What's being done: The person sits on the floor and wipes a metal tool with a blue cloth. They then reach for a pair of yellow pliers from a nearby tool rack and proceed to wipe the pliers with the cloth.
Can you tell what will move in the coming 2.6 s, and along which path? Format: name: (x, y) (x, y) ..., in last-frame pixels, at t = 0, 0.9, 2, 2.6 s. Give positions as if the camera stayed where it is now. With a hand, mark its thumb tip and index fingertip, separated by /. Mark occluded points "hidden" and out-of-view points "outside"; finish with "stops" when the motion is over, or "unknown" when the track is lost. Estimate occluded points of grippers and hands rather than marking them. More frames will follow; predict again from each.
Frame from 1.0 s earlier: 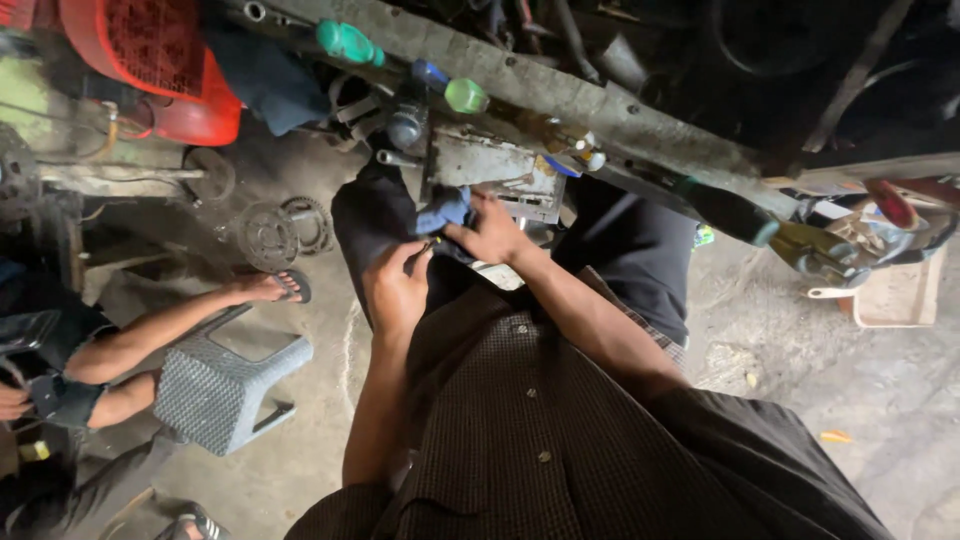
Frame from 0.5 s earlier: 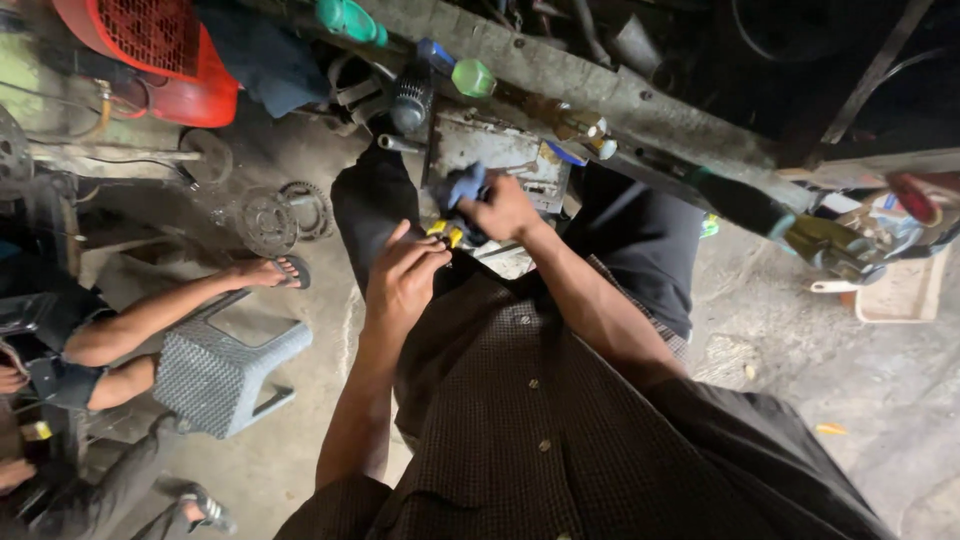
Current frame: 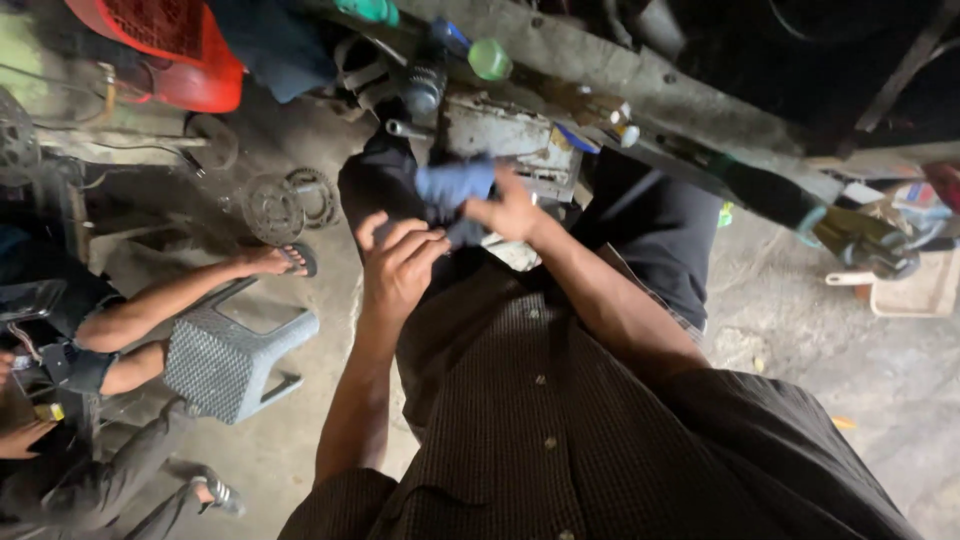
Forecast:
blue cloth: (454, 191) (488, 149) (492, 165) (471, 223)
yellow-handled pliers: (419, 206) (378, 175) (485, 198) (426, 207)
left hand: (437, 242)/(444, 241) (361, 227)/(348, 227) (467, 244)/(473, 239) (409, 243)/(413, 241)
right hand: (459, 201)/(456, 184) (479, 165)/(487, 145) (500, 142)/(485, 167) (470, 188)/(464, 189)

